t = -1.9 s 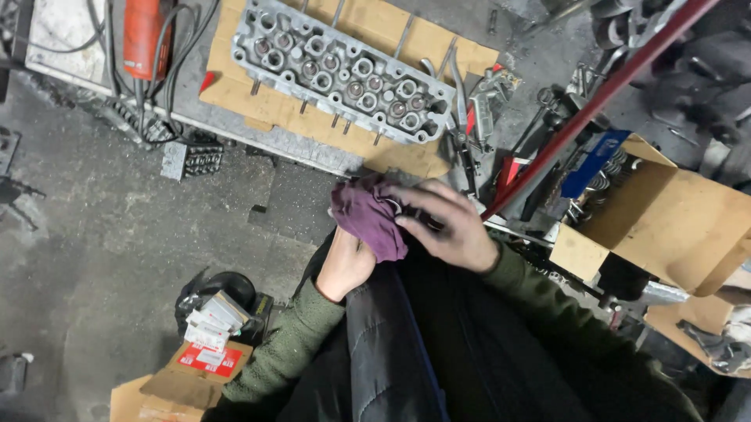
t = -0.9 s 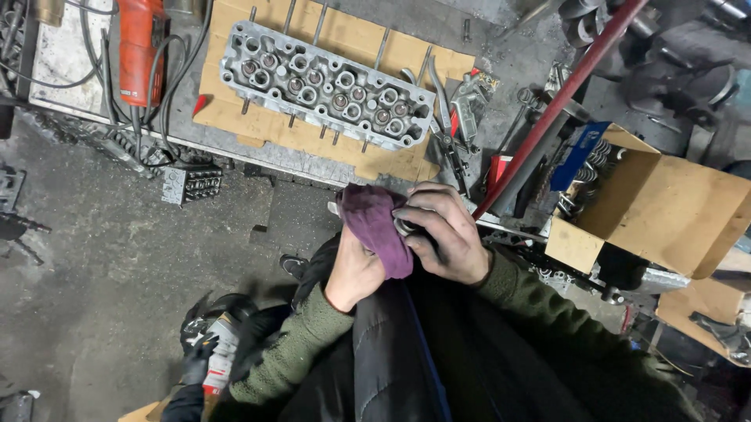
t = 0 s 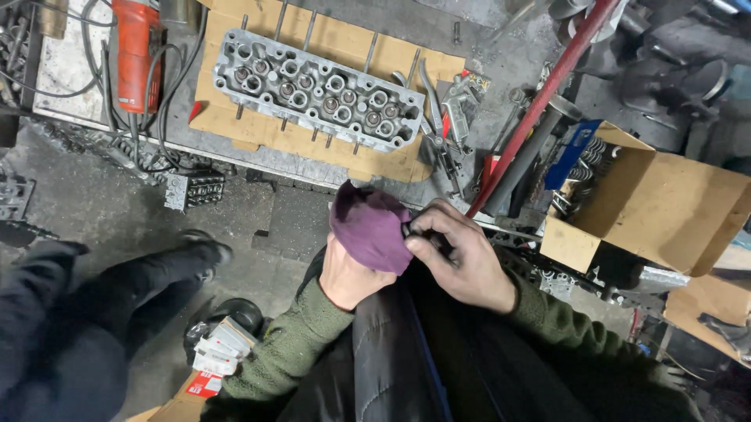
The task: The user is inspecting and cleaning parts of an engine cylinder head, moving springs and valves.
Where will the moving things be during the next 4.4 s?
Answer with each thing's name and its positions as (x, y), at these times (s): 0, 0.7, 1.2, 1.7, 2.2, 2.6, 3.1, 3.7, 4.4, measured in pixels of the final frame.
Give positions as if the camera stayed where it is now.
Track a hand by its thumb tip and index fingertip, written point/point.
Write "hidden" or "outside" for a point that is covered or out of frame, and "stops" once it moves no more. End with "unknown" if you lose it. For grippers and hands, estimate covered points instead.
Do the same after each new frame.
purple cloth: (371, 227) (379, 224) (370, 218) (356, 233) (374, 224) (373, 221) (375, 235) (341, 225) (313, 179)
metal valve spring seat ring: (407, 230) (414, 227) (400, 219) (344, 231) (333, 187) (348, 172) (367, 152) (389, 129) (380, 104)
left hand: (403, 249)/(398, 216) (407, 248)/(406, 218) (390, 235)/(386, 202) (361, 240)/(342, 210) (331, 208)/(309, 188) (384, 244)/(386, 220) (377, 245)/(387, 225) (346, 230)/(345, 212) (320, 202)/(323, 187)
right hand: (407, 246)/(414, 232) (421, 242)/(420, 230) (406, 241)/(414, 224) (408, 242)/(442, 226) (436, 279)/(432, 260) (400, 227)/(408, 212) (401, 240)/(397, 221) (383, 135)/(385, 114) (373, 108)/(378, 95)

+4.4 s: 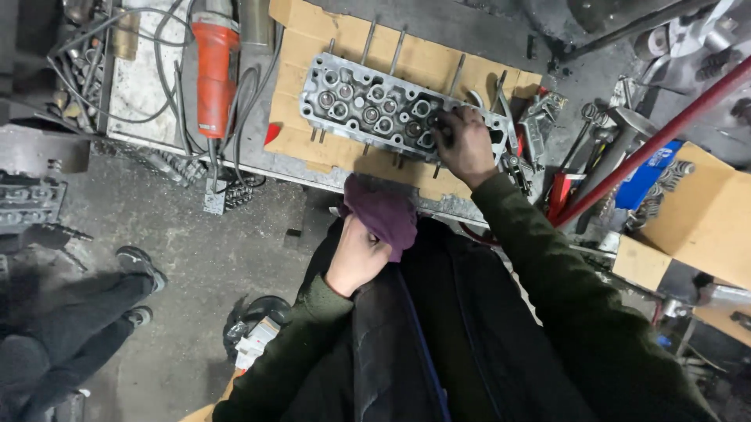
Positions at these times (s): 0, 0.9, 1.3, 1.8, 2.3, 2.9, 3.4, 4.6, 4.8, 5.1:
purple cloth: (383, 215) (483, 251) (663, 276) (667, 293) (693, 291) (634, 288) (632, 269) (497, 245) (508, 259) (517, 265)
left hand: (390, 237)/(393, 222) (491, 285)/(494, 277) (638, 267)/(646, 252) (662, 295)/(671, 266) (701, 301)/(699, 264) (640, 288)/(641, 265) (638, 282)/(640, 240) (468, 238)/(481, 218) (483, 242)/(493, 227) (500, 259)/(520, 244)
right hand: (433, 130)/(439, 117) (619, 250)/(627, 239) (636, 225)/(643, 213) (597, 202)/(612, 195) (620, 204)/(656, 179) (600, 202)/(608, 196) (629, 211)/(637, 211) (530, 250)/(529, 243) (543, 261)/(542, 258) (537, 253)/(532, 253)

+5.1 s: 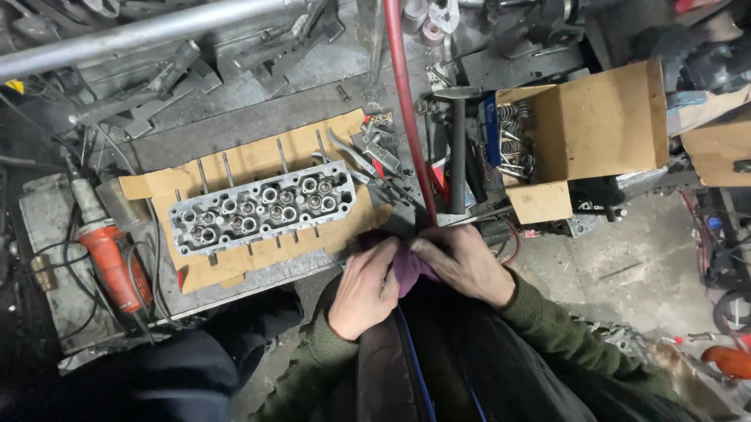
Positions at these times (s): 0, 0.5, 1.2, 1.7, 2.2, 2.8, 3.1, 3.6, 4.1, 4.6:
purple cloth: (410, 264) (440, 254) (455, 247) (445, 238) (443, 259) (364, 259) (350, 248) (317, 236) (284, 212) (299, 228)
metal valve spring seat ring: hidden (411, 247) (429, 234) (442, 225) hidden hidden hidden hidden hidden (295, 188)
left hand: (394, 269)/(401, 248) (429, 248)/(429, 245) (463, 259)/(457, 241) (431, 228)/(430, 202) (420, 251)/(417, 222) (361, 258)/(361, 240) (336, 256)/(338, 252) (295, 245)/(292, 236) (260, 212)/(271, 224) (286, 254)/(287, 265)
right hand: (413, 247)/(419, 246) (454, 253)/(454, 240) (467, 222)/(473, 227) (454, 237)/(448, 223) (445, 250)/(426, 245) (389, 269)/(379, 250) (365, 265)/(349, 241) (333, 254)/(325, 234) (302, 195)/(295, 174) (299, 182)/(306, 176)

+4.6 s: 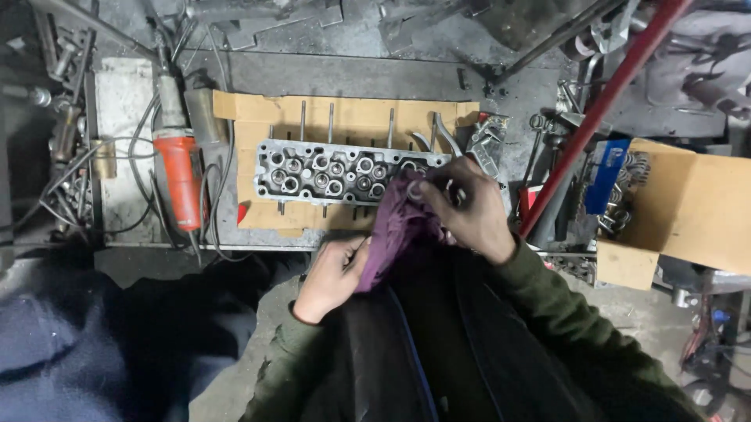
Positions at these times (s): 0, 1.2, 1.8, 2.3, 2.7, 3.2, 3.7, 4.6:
purple cloth: (397, 229) (400, 264) (533, 270) (580, 256) (643, 242) (606, 248) (584, 246) (577, 247)
left hand: (369, 245)/(362, 253) (376, 308)/(381, 289) (521, 281)/(536, 242) (584, 276)/(595, 265) (664, 275)/(645, 263) (617, 278)/(604, 262) (584, 280)/(580, 256) (579, 280)/(573, 261)
right hand: (423, 188)/(430, 181) (369, 218)/(362, 199) (578, 275)/(585, 270) (615, 215)/(623, 200) (592, 190)/(608, 174) (614, 188)/(621, 187) (600, 162)/(601, 155) (597, 161)/(608, 145)

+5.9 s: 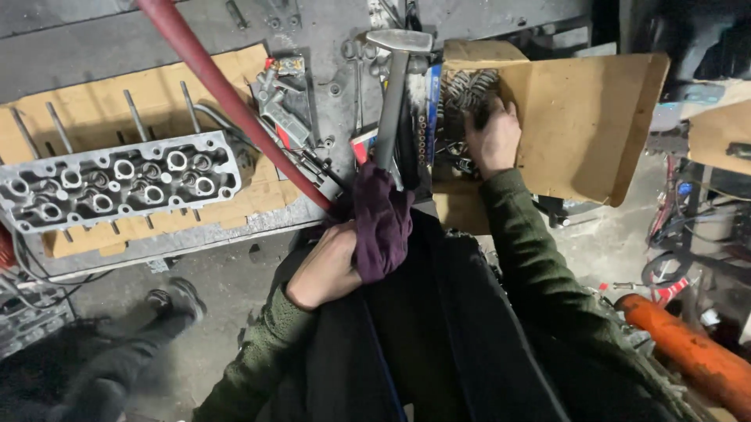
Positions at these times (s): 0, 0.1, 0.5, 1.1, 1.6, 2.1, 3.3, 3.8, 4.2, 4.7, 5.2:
purple cloth: (380, 224) (383, 221) (374, 224) (375, 224) (376, 226) (374, 225) (372, 200) (382, 201) (391, 202) stops
left hand: (381, 262)/(383, 236) (385, 263)/(387, 238) (381, 268)/(382, 244) (377, 270)/(377, 247) (371, 273)/(373, 248) (365, 272)/(365, 252) (361, 230)/(358, 218) (473, 110)/(478, 100) (462, 103)/(473, 69) (489, 79)/(496, 62) (486, 77)/(500, 55)
right hand: (467, 113)/(493, 98) (463, 108)/(489, 90) (456, 102)/(477, 76) (468, 94)/(474, 86) (479, 75)/(487, 79) (461, 80)/(483, 77) (417, 145)/(421, 136) (471, 130)/(496, 105) (479, 126)/(493, 106) (477, 142)/(496, 110) (485, 154)/(496, 137)

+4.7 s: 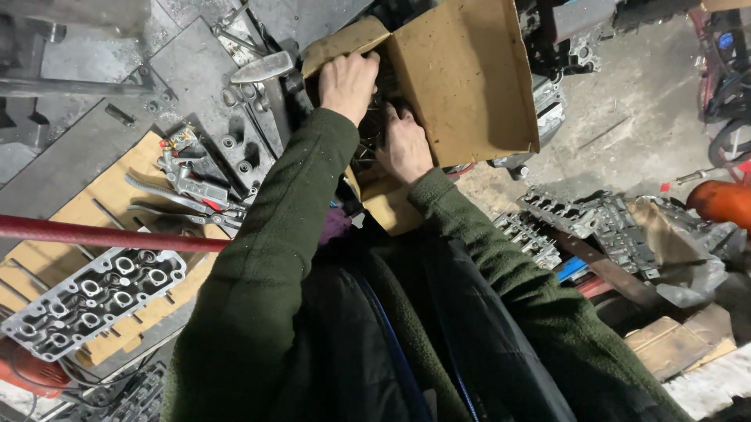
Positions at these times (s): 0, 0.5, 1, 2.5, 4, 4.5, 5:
steel valve spring: hidden hidden hidden (412, 127) (248, 184) (224, 186) (224, 186)
left hand: (372, 72)/(371, 51) (363, 74)/(365, 48) (253, 160)/(237, 160) (370, 94)/(370, 94) (303, 227)/(290, 211) (318, 232)/(303, 210) (324, 233)/(318, 229)
right hand: (385, 138)/(390, 100) (389, 151)/(394, 129) (376, 108)/(390, 110) (400, 131)/(417, 123) (264, 183)/(259, 171) (271, 172)/(266, 159) (404, 129)/(378, 105)

